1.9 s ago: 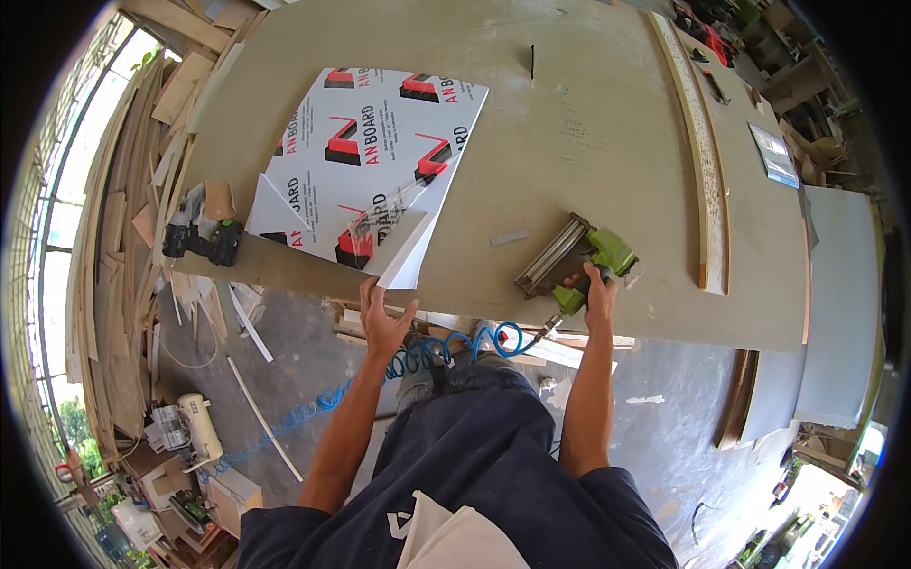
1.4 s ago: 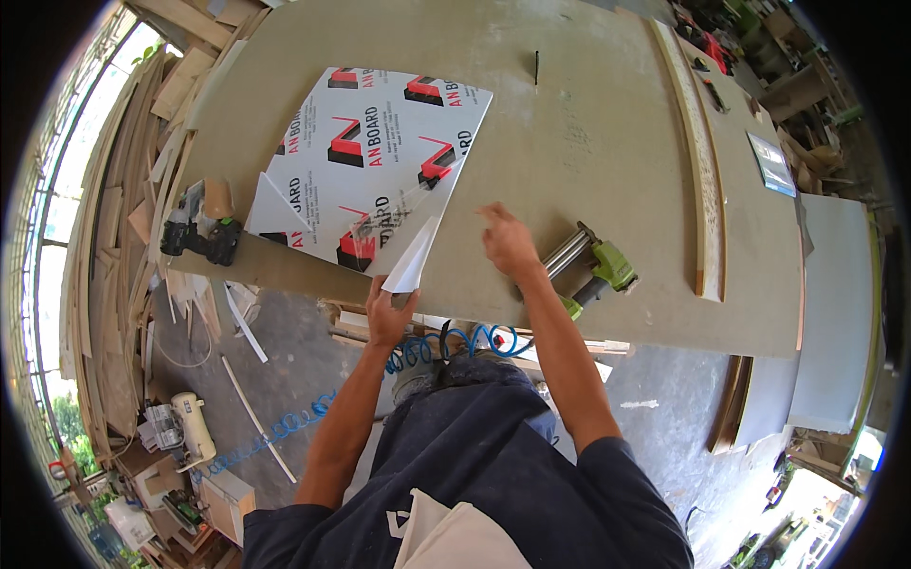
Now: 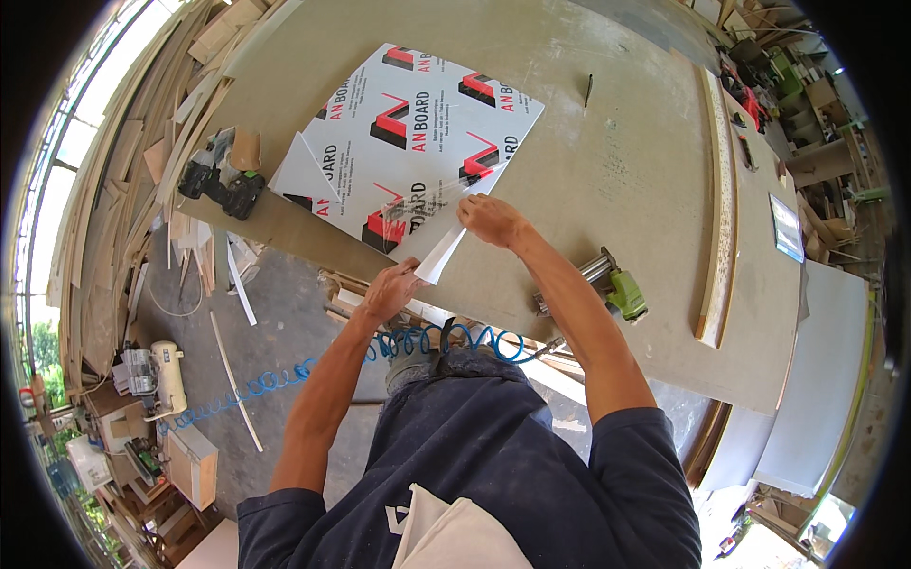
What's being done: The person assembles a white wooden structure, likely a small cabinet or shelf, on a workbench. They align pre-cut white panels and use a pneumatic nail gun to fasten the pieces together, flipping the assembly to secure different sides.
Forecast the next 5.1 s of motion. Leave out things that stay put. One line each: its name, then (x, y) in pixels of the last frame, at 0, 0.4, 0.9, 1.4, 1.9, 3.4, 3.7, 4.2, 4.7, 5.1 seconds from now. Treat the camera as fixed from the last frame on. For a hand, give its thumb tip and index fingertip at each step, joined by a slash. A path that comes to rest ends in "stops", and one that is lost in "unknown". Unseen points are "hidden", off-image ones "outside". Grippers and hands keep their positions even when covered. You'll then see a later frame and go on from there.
green pneumatic nail gun: (605, 289) (605, 289) (605, 289) (605, 289) (605, 289) (605, 289) (605, 289) (603, 287) (526, 198) (500, 206)
left hand: (424, 282)/(426, 276) (424, 282)/(425, 273) (427, 284)/(426, 271) (445, 269)/(436, 257) (442, 268)/(432, 264) (443, 269)/(435, 270) (442, 269)/(436, 271) (444, 270)/(439, 267) stops
right hand: (472, 221)/(469, 216) (471, 221)/(469, 216) (470, 220)/(471, 219) (469, 222)/(471, 224) (469, 219)/(471, 221) (487, 230)/(484, 207) (606, 307)/(625, 320) (589, 304)/(596, 298) (540, 228)/(532, 217) (517, 234)/(513, 229)

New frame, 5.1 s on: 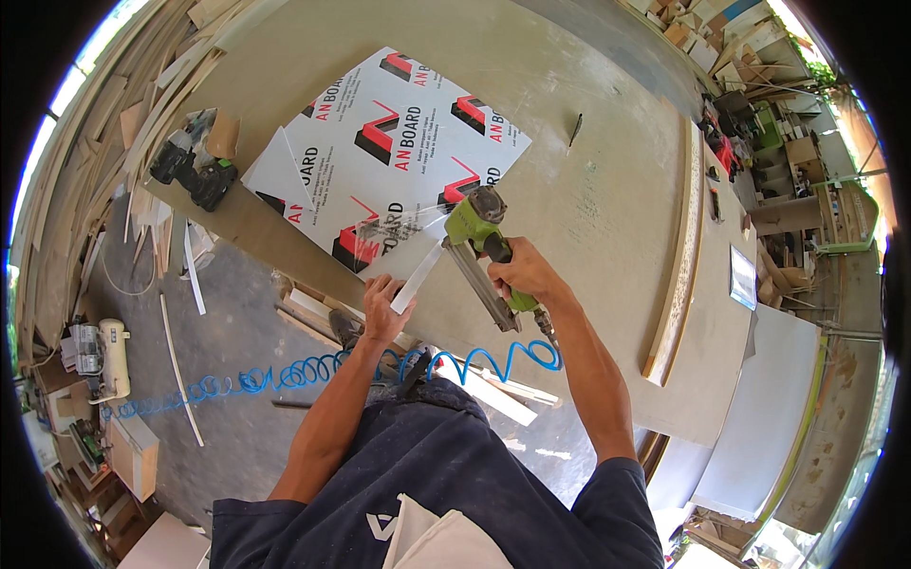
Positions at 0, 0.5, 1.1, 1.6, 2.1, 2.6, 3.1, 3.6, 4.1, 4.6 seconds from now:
green pneumatic nail gun: (484, 249) (481, 248) (486, 246) (487, 242) (487, 244) (493, 238) (491, 236) (492, 235) (496, 236) (573, 305)
right hand: (490, 271)/(485, 264) (488, 269)/(484, 264) (490, 264)/(485, 261) (499, 262)/(488, 256) (496, 265)/(485, 259) (500, 253)/(491, 250) (503, 251)/(490, 246) (506, 248)/(492, 244) (509, 244)/(494, 240) (571, 312)/(567, 313)

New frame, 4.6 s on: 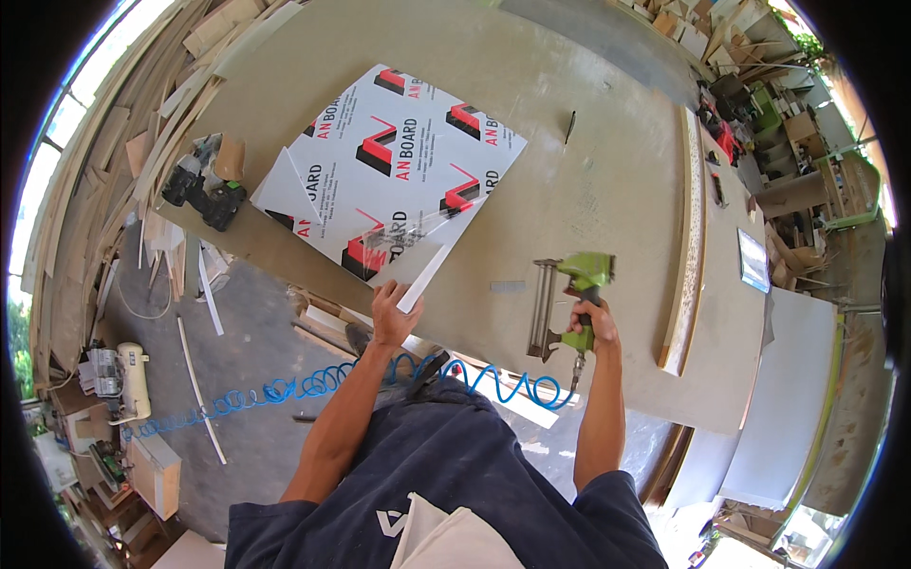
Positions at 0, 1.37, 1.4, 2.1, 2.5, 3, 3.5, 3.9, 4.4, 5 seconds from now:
green pneumatic nail gun: (575, 296) (414, 415) (405, 411) (375, 343) (373, 336) (375, 336) (376, 333) (379, 338) (382, 334) (380, 329)
left hand: (417, 300)/(413, 290) (411, 264)/(442, 281) (414, 265)/(442, 281) (415, 271)/(429, 281) stops
right hand: (578, 305)/(574, 307) (385, 410)/(394, 410) (376, 404)/(387, 404) (348, 353)/(363, 348) (346, 351)/(367, 342) (347, 347)/(368, 343) (348, 346)/(368, 345) (350, 348)/(363, 347) (353, 347)/(366, 346) (354, 347)/(375, 348)

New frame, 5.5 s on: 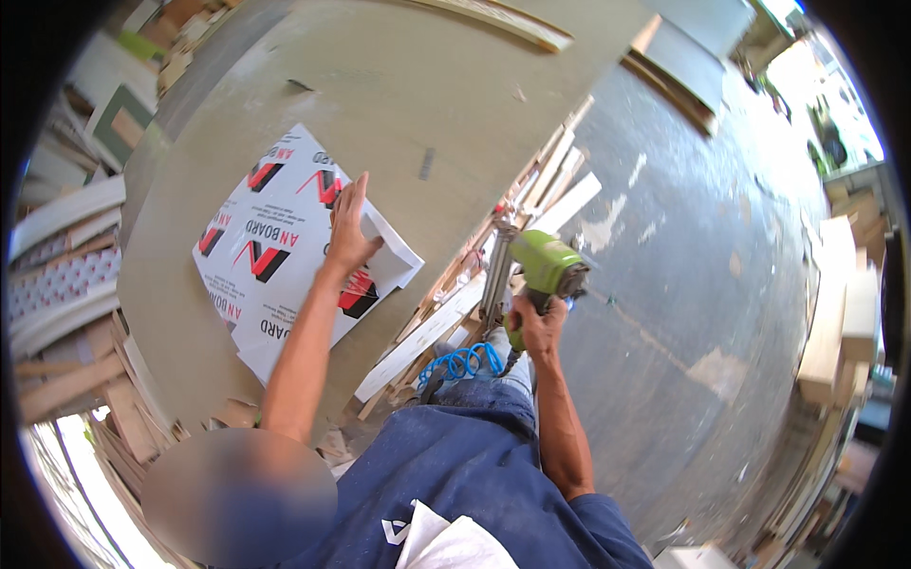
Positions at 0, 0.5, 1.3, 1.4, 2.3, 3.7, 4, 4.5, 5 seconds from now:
green pneumatic nail gun: (530, 277) (512, 160) (496, 144) stops
white panel with ANBOARD film: (292, 253) (292, 253) (293, 257) (294, 254) (311, 245) (291, 268) stops
white triangular piece: (389, 252) (389, 252) (390, 249) (389, 248) (422, 171) (394, 191) stops
plain white panel: hidden hidden hidden hidden (206, 342) (210, 366) stops
left hand: (379, 229)/(365, 175) (326, 387)/(310, 397) (315, 381)/(269, 394) (314, 379)/(270, 389) (368, 358)/(331, 379) (302, 361)/(299, 357) (340, 391)/(337, 383) stops
right hand: (516, 297)/(517, 304) (519, 153)/(509, 152) (478, 237)/(480, 198) (445, 286)/(446, 232) (434, 214)/(434, 179) (354, 386)/(336, 371) (348, 387)/(344, 370) (346, 382)/(338, 364) (347, 374)/(341, 363)

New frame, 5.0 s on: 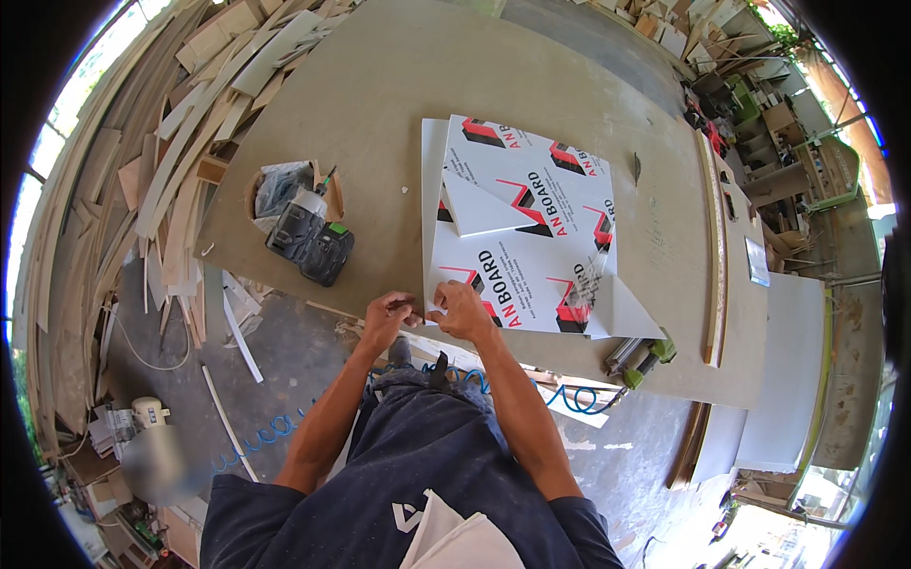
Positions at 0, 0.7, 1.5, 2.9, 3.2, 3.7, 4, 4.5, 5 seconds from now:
white triangular piece: (480, 209) (480, 209) (480, 209) (480, 209) (480, 209) (480, 209) (480, 209) (501, 217) (481, 212)
left hand: (408, 306)/(412, 297) (404, 307)/(410, 298) (423, 313)/(429, 308) (424, 285)/(430, 281) (433, 274)/(440, 270) (443, 258)/(444, 253) (454, 253)/(453, 248) (484, 229)/(499, 215) (445, 212)/(488, 181)
right hand: (432, 313)/(443, 304) (425, 322)/(428, 319) (456, 301)/(459, 302) (440, 299)/(455, 282) (445, 288)/(456, 286) (472, 266)/(470, 277) (458, 277)/(471, 275) (494, 268)/(489, 274) (434, 277)/(457, 259)

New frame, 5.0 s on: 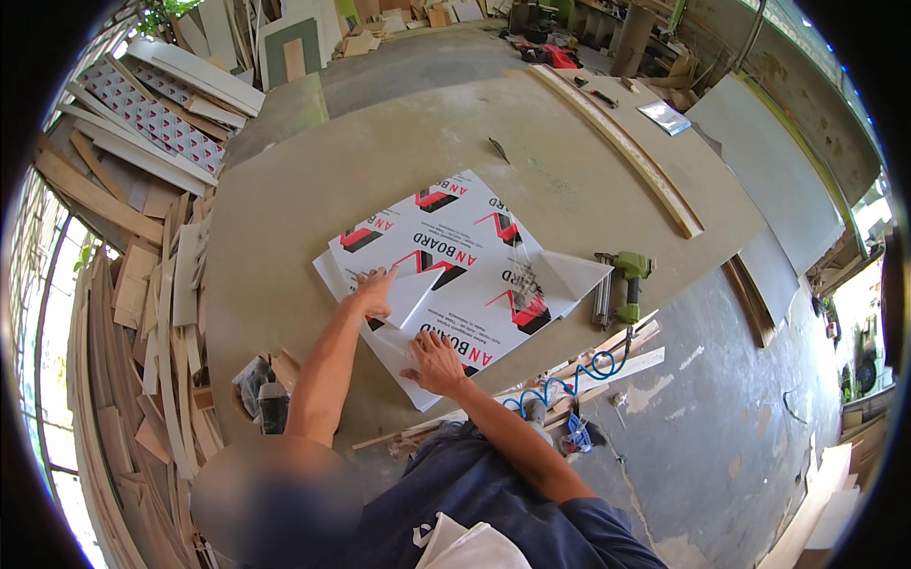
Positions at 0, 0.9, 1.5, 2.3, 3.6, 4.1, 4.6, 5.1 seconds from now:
white triangular piece: (407, 294) (369, 315) (366, 326) (415, 381) (415, 375) (419, 379) stops
left hand: (381, 316)/(394, 267) (355, 323)/(358, 308) (345, 336)/(348, 313) (400, 375)/(417, 358) (387, 356)/(390, 343) (403, 348)/(402, 358) stops
right hand: (407, 371)/(411, 346) (442, 310)/(440, 320) (418, 404)/(404, 360) (433, 408)/(428, 376) (428, 405)/(425, 388) stops

